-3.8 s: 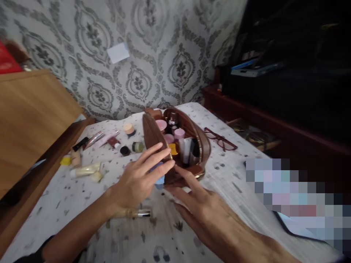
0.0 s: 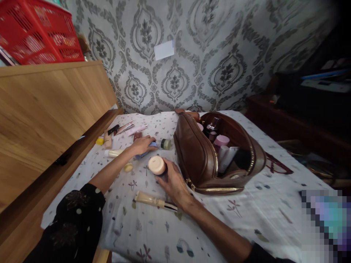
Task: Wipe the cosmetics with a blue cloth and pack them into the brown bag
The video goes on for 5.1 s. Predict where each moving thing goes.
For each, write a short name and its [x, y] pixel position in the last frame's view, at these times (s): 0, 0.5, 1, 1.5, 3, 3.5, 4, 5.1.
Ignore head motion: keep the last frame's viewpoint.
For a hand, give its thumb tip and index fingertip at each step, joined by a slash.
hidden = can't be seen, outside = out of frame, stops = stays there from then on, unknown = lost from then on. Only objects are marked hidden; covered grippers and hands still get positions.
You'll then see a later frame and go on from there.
blue cloth: [145, 152] [150, 152] [154, 151] [157, 148] [118, 140] [112, 143] [121, 133] hidden
small green jar: [166, 144] [166, 144] [165, 143] hidden [158, 144] stops
left hand: [154, 146]/[154, 141] [160, 147]/[164, 139] [162, 147]/[165, 140] [163, 148]/[162, 141] [121, 134]/[116, 132] [112, 135]/[110, 133] [126, 134]/[120, 133] [136, 135]/[135, 131]

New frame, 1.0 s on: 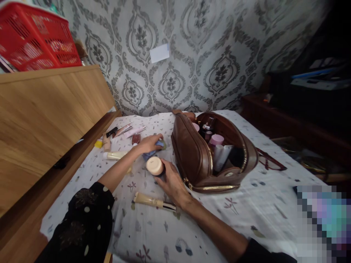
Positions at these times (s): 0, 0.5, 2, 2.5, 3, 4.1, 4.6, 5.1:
blue cloth: [152, 152] [155, 149] [117, 142] [111, 145] [120, 136] hidden [124, 147] [128, 146]
small green jar: [163, 144] hidden [155, 146] stops
left hand: [160, 147]/[162, 141] [160, 149]/[160, 142] [119, 136]/[114, 134] [110, 137]/[108, 135] [124, 136]/[118, 135] [134, 137]/[133, 133] [132, 141]/[133, 137] [135, 144]/[134, 139]

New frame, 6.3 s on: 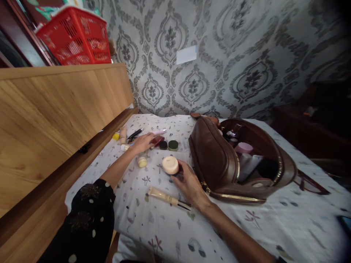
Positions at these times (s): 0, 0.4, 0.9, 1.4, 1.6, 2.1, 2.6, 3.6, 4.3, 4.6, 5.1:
blue cloth: hidden hidden hidden [164, 164] [160, 167] [156, 154] [166, 159] [158, 166] [170, 170] [167, 170] [164, 171]
cream and navy jar: [172, 166] [176, 170] [173, 167] [176, 166] [176, 164] [177, 163] [174, 168] [174, 166] [180, 173] [176, 174] [172, 173]
left hand: [153, 143]/[155, 138] [178, 159]/[180, 158] [174, 162]/[177, 161] [171, 173]/[169, 151] [163, 166]/[161, 162] [150, 144]/[156, 144] [163, 161]/[170, 147] [158, 153]/[156, 159] [173, 182]/[176, 162] [172, 172]/[174, 164] [167, 161]/[170, 164]
right hand: [173, 176]/[173, 161] [173, 175]/[173, 163] [171, 176]/[172, 161] [171, 172]/[176, 160] [172, 171]/[177, 160] [175, 169]/[178, 161] [173, 172]/[176, 157] [175, 170]/[179, 161] [174, 174]/[173, 162] [168, 180]/[174, 156] [166, 183]/[174, 167]

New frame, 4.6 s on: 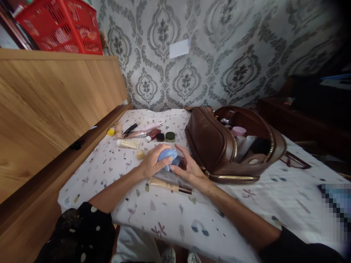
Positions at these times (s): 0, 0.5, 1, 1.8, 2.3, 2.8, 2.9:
blue cloth: [167, 156] [164, 158] [169, 157] [166, 154] [160, 152] [169, 159] [170, 159]
cream and navy jar: [176, 160] [172, 160] [176, 162] [177, 150] [181, 152] [176, 163] [176, 165]
left hand: [173, 157]/[174, 151] [167, 147]/[170, 152] [174, 162]/[171, 148] [174, 158]/[168, 145] [166, 148]/[165, 141] [178, 167]/[176, 153] [177, 166]/[176, 154]
right hand: [169, 165]/[172, 144] [167, 169]/[174, 155] [176, 154]/[175, 161] [175, 158]/[178, 149] [174, 157]/[182, 150] [173, 170]/[173, 161] [172, 170]/[172, 162]

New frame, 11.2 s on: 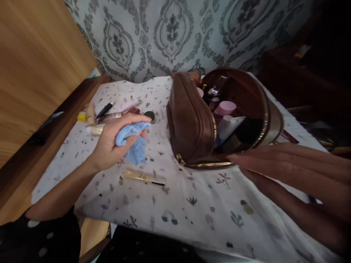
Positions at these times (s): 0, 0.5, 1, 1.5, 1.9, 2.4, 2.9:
blue cloth: [133, 140] [132, 179] [135, 158] [115, 143] [115, 136] [91, 120] [87, 118]
slim gold tube with metallic cap: [144, 178] [147, 180] [146, 154] [138, 154] stops
left hand: [141, 131]/[151, 121] [133, 181]/[139, 175] [133, 157]/[137, 155] [116, 143]/[116, 137] [112, 136]/[117, 134] [88, 120]/[93, 114] [84, 121]/[87, 113]
right hand: [258, 185]/[230, 160] [158, 181]/[150, 181] [151, 156]/[149, 157] [148, 156]/[146, 155] stops

